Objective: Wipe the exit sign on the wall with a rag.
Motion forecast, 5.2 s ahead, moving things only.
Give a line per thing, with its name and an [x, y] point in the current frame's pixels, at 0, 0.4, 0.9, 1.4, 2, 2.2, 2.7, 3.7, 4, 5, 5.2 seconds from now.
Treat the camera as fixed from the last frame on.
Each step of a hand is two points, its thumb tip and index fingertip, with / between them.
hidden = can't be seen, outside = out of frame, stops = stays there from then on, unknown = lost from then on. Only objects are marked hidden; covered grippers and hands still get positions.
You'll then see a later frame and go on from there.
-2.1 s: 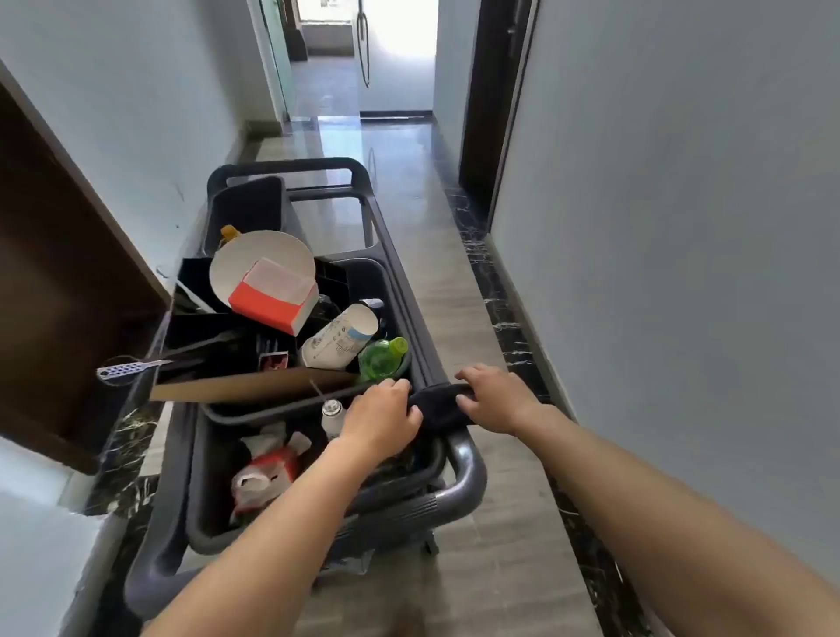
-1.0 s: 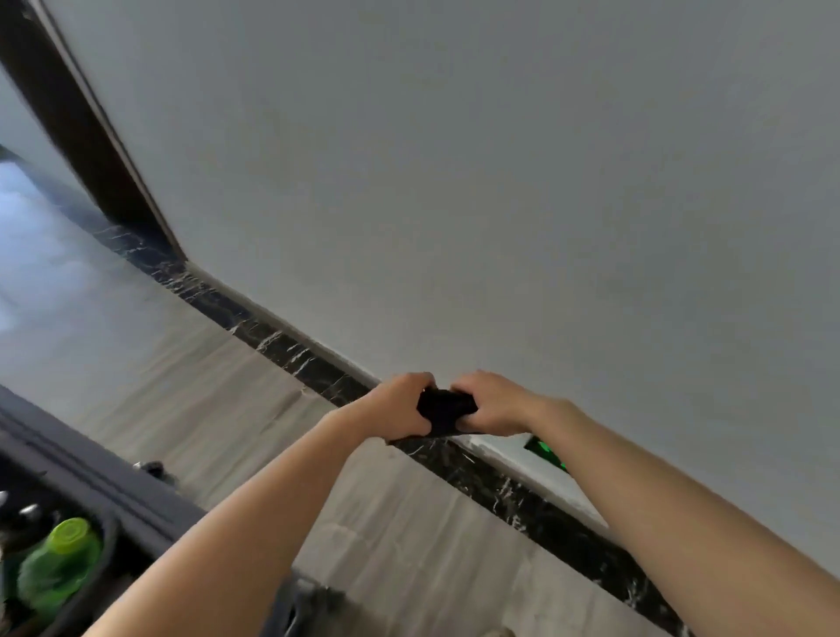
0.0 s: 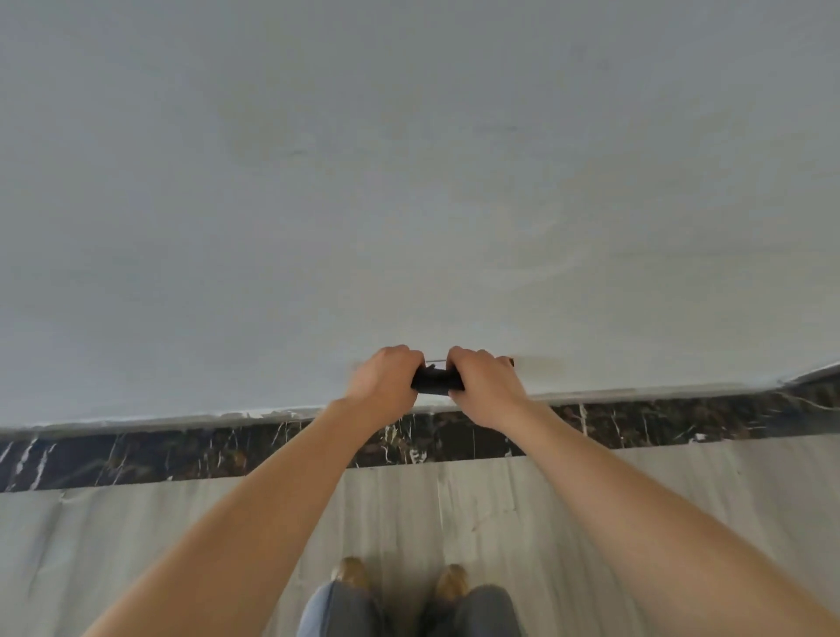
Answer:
dark gray rag: [437, 380] [416, 393] [385, 372] [384, 385] [470, 381] [492, 380] [515, 370] [484, 397] [435, 402] [362, 403] [352, 419]
left hand: [404, 377]/[417, 379] [394, 393]/[400, 394] [350, 375]/[355, 350] [351, 364]/[341, 336] [356, 365]/[339, 334] [362, 367]/[341, 335] [362, 363]/[337, 333] [363, 367]/[339, 333] [359, 363]/[340, 334] [364, 423]/[362, 416] [354, 414]/[359, 410]
right hand: [453, 385]/[450, 377] [428, 399]/[423, 388] [416, 377]/[406, 364] [403, 387]/[391, 373] [493, 385]/[483, 368] [518, 383]/[503, 365] [516, 378]/[519, 369] [475, 400]/[476, 396] [432, 403]/[438, 399] [358, 431]/[350, 419] [374, 443]/[353, 414]

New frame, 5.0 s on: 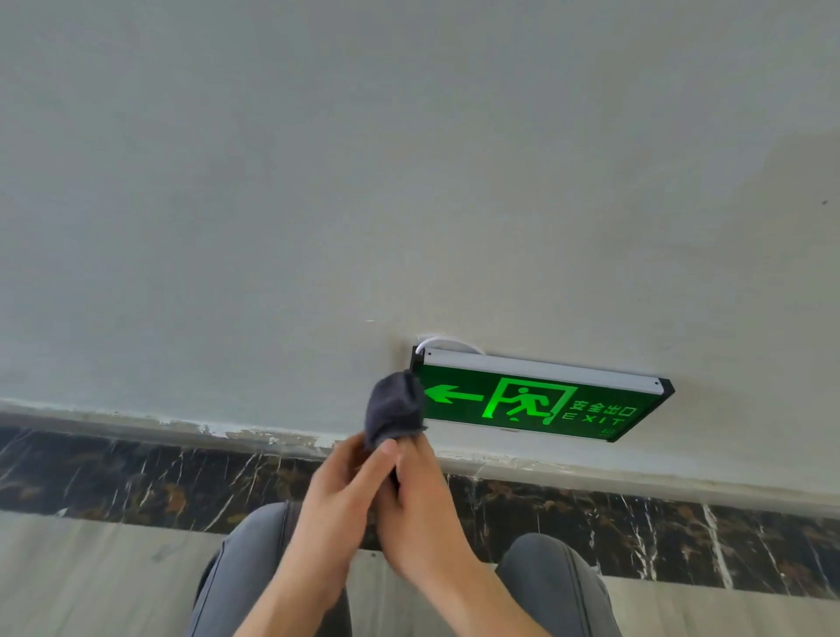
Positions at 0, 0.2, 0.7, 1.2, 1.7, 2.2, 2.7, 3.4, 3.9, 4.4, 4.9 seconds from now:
dark gray rag: [395, 410] [370, 439] [375, 352] [379, 405] [441, 461] [425, 390] [606, 413] [521, 402] [426, 391] [446, 535] [465, 471]
left hand: [395, 447]/[392, 434] [375, 429]/[385, 427] [390, 372]/[397, 396] [384, 442]/[392, 439] [444, 468]/[462, 428] [379, 365]/[365, 282] [386, 363]/[360, 283] [385, 363]/[363, 284] [382, 365]/[370, 290] [420, 506]/[479, 492] [436, 460]/[443, 455]
right hand: [379, 464]/[367, 438] [408, 495]/[376, 427] [507, 294]/[558, 232] [518, 292]/[560, 231] [436, 482]/[435, 426] [421, 388]/[416, 403] [596, 413]/[604, 407] [517, 396]/[501, 410] [394, 413]/[391, 413] [462, 546]/[442, 517] [476, 480]/[484, 473]

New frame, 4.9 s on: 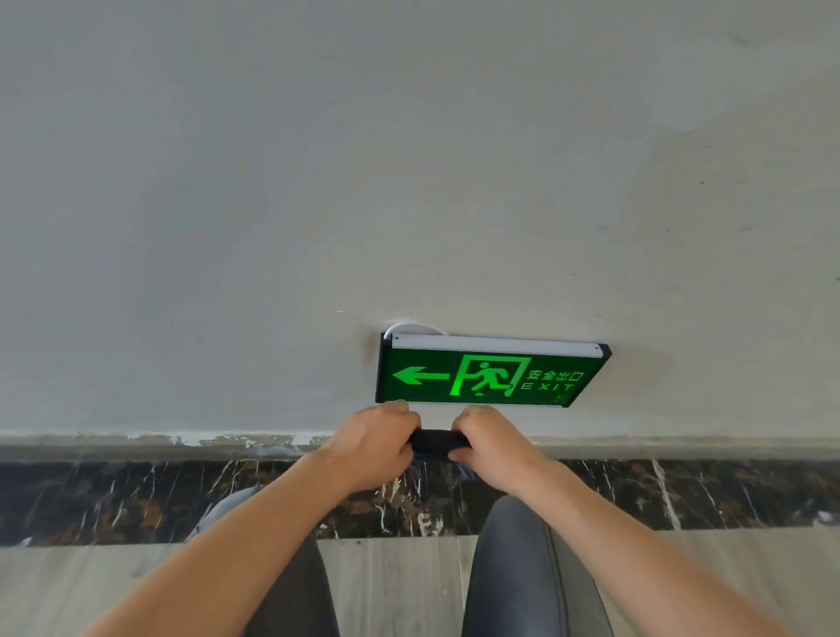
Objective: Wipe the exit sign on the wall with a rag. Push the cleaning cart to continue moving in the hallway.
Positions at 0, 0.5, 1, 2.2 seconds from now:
dark gray rag: [437, 444] [423, 261] hidden hidden
left hand: [409, 435]/[416, 431] [352, 239]/[364, 261] unknown
right hand: [448, 451]/[455, 445] [471, 258]/[461, 266] unknown

